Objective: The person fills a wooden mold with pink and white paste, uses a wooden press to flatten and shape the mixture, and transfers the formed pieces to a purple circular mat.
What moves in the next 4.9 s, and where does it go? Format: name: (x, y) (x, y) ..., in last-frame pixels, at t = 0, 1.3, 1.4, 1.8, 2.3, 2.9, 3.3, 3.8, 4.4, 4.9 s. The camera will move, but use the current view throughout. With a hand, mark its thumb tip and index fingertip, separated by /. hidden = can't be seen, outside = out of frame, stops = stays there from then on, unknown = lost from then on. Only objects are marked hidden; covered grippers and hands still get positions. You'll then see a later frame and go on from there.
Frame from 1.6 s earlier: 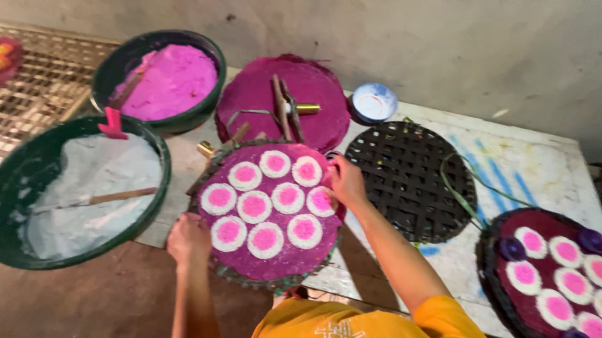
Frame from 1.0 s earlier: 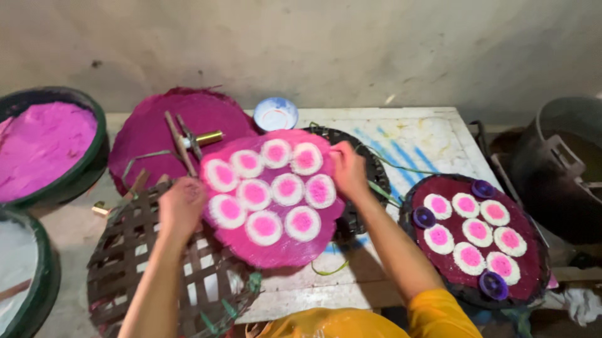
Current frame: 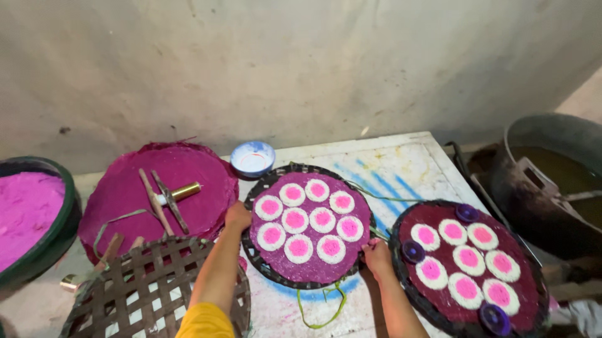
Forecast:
purple mat with pink-and-white cakes: (310, 226) (430, 243) (447, 250) (468, 259) (462, 265) stops
black woven steamer tray: (309, 227) (443, 250) (455, 255) (465, 258) (452, 266) stops
blue plastic spacer cup: hidden (218, 235) (218, 235) (218, 235) (218, 235) (236, 244) (336, 217) (412, 208) (461, 283) (519, 249)
pink plastic spacer cup: hidden (220, 228) (220, 228) (220, 228) (220, 228) (233, 246) (330, 217) (402, 208) stops
tan plastic spacer cup: hidden (229, 225) (229, 225) (229, 225) (261, 223) (300, 220) (325, 218) (397, 208) (421, 303) (421, 303)
left hand: (252, 209)/(242, 205) (354, 210)/(349, 197) (373, 218)/(369, 207) (378, 232)/(377, 225) outside/(232, 325) outside outside/(188, 315) (388, 297)/(395, 284) (404, 253)/(405, 243) (327, 295)/(327, 282)
right hand: (360, 241)/(364, 242) (519, 281)/(521, 272) (534, 286)/(535, 279) (558, 291)/(561, 283) (348, 277)/(343, 268) (246, 248)/(232, 235) (338, 215)/(335, 209) (420, 203)/(420, 198) (463, 280)/(456, 275) (532, 252)/(539, 245)

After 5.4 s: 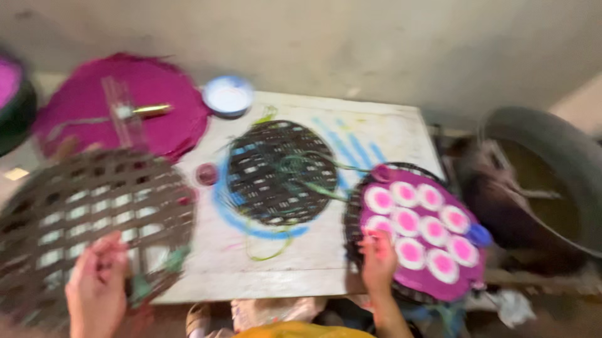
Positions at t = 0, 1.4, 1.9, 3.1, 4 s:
large brown woven bamboo tray: (94, 230) (110, 240) (109, 258) (53, 249) outside
stack of purple round mats: (120, 108) (133, 113) (167, 89) (121, 238) (28, 235)
pink-stained wooden press with brass nozzle: (56, 173) (56, 173) (56, 173) (56, 173) (81, 183)
thin ring mold: hidden hidden (15, 263) hidden (16, 291)
left hand: (121, 255)/(115, 243) (65, 284)/(62, 266) (62, 297)/(59, 276) (41, 271)/(44, 256) (14, 312)/(13, 311)
right hand: (368, 239)/(367, 232) (163, 125)/(177, 124) (153, 26)/(162, 23) (189, 249)/(201, 224) (87, 159)/(93, 161)

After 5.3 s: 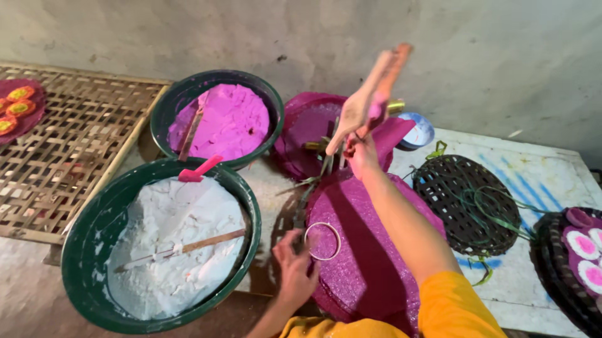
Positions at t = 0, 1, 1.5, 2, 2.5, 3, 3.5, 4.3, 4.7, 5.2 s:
pink-stained wooden press with brass nozzle: (372, 101) (436, 216) (344, 228) (343, 210) (320, 212) (325, 202) (359, 210) (412, 195) (334, 179) (324, 180)
thin ring mold: (322, 241) (299, 215) (307, 219) (317, 225) (317, 225) (317, 225) (317, 225) (320, 188) (316, 199) (316, 199)
left hand: (314, 263)/(312, 237) (313, 233)/(282, 194) (261, 193)/(311, 163) (279, 186)/(288, 172) (258, 185)/(268, 181) (266, 172)/(277, 173) (285, 180)/(317, 179) (329, 203)/(310, 159) (261, 142)/(288, 148) (261, 153)/(281, 161)
right hand: (352, 135)/(355, 131) (446, 264)/(410, 239) (388, 234)/(372, 263) (387, 211)/(380, 234) (350, 215)/(360, 245) (350, 211)/(350, 226) (399, 220)/(395, 237) (451, 217)/(407, 229) (361, 177)/(368, 207) (349, 179)/(364, 200)

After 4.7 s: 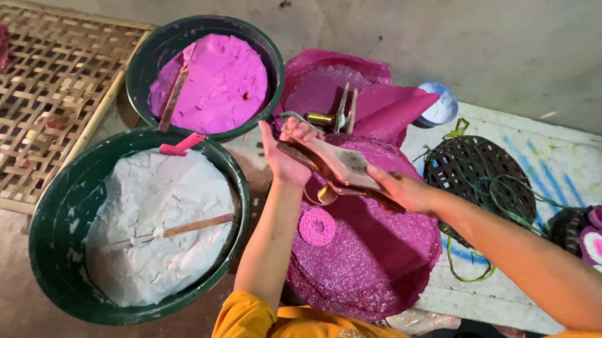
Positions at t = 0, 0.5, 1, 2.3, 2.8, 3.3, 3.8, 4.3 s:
pink-stained wooden press with brass nozzle: (340, 171) (329, 169) (322, 173) (370, 320) (254, 263) (130, 202) (68, 167) (51, 165)
wooden spatula with pink paste: (175, 95) (175, 95) (175, 95) (175, 95) (175, 95) (178, 92) (220, 57) (208, 98)
left hand: (257, 121)/(290, 132) (258, 131)/(280, 142) (256, 136)/(274, 149) (402, 313)/(407, 306) (306, 324)/(321, 310) (136, 233)/(152, 223) (94, 191)/(91, 183) (77, 190)/(73, 181)
right hand: (372, 169)/(375, 202) (358, 171)/(371, 193) (349, 175)/(361, 197) (469, 328)/(465, 310) (423, 312)/(422, 299) (161, 99)/(140, 67) (211, 75)/(190, 44) (198, 105)/(172, 93)

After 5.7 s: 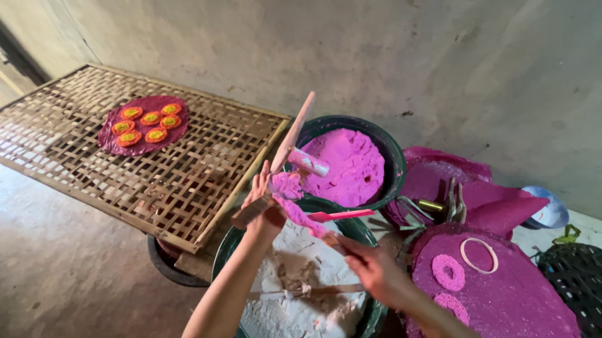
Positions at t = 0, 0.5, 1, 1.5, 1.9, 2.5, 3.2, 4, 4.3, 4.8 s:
large brown woven bamboo tray: (484, 291) (484, 291) (484, 291) (484, 291) (484, 291) (484, 291) (484, 291) (484, 291) (484, 291) (452, 321)
stack of purple round mats: (494, 286) (494, 286) (494, 286) (494, 286) (494, 286) (494, 286) (494, 286) (494, 286) (494, 286) (468, 322)
pink-stained wooden press with brass nozzle: (285, 178) (296, 191) (290, 223) (283, 219) (299, 221) (262, 175) (255, 173) outside outside outside
wooden spatula with pink paste: (320, 232) (341, 221) (353, 238) (353, 236) (369, 242) (302, 233) (337, 163) (352, 168) stops
left hand: (289, 193)/(282, 173) (287, 204)/(281, 177) (307, 244)/(303, 222) (297, 229)/(289, 209) (309, 233)/(307, 214) (276, 190)/(261, 168) (269, 210)/(271, 195) outside outside (382, 239)/(382, 233)
right hand: (351, 257)/(343, 236) (367, 238)/(356, 225) (365, 252)/(350, 236) (363, 249)/(353, 237) (328, 241)/(325, 233) (324, 244)/(313, 223) (352, 167)/(355, 140) outside outside outside

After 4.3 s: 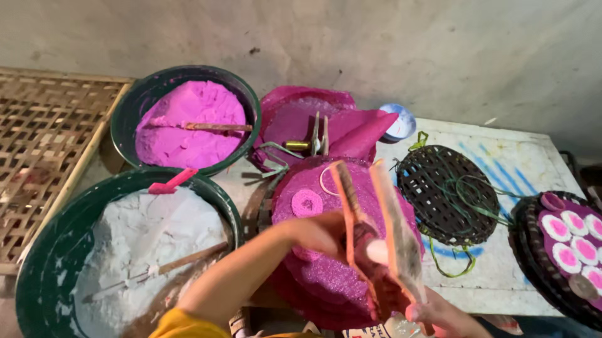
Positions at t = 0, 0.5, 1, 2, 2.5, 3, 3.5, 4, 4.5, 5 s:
large brown woven bamboo tray: (339, 239) (340, 238) (332, 233) (334, 223) (334, 223) (334, 223) (349, 226) (373, 228) (393, 223) (393, 223)
stack of purple round mats: (343, 239) (343, 235) (331, 224) (336, 214) (336, 214) (336, 214) (350, 219) (374, 219) (396, 217) (396, 217)
pink-stained wooden press with brass nozzle: (378, 246) (435, 241) (394, 227) (327, 215) (304, 195) (324, 212) (373, 198) (499, 167) (409, 211) (370, 208)
left hand: (354, 272)/(377, 237) (268, 187)/(269, 181) (283, 293)/(280, 285) (247, 165)/(283, 142) (232, 170)/(244, 163) (255, 172)/(274, 164) (271, 176)/(279, 173) (305, 213)/(307, 213) (330, 173)/(334, 150) (311, 174)/(320, 165)
right hand: (421, 301)/(393, 262) (429, 300)/(404, 256) (396, 284)/(387, 243) (376, 218)/(353, 246) (341, 191)/(343, 225) (369, 214)/(352, 241) (423, 205)/(395, 222) (559, 200)/(463, 202) (460, 224)/(420, 231) (406, 208)/(401, 234)

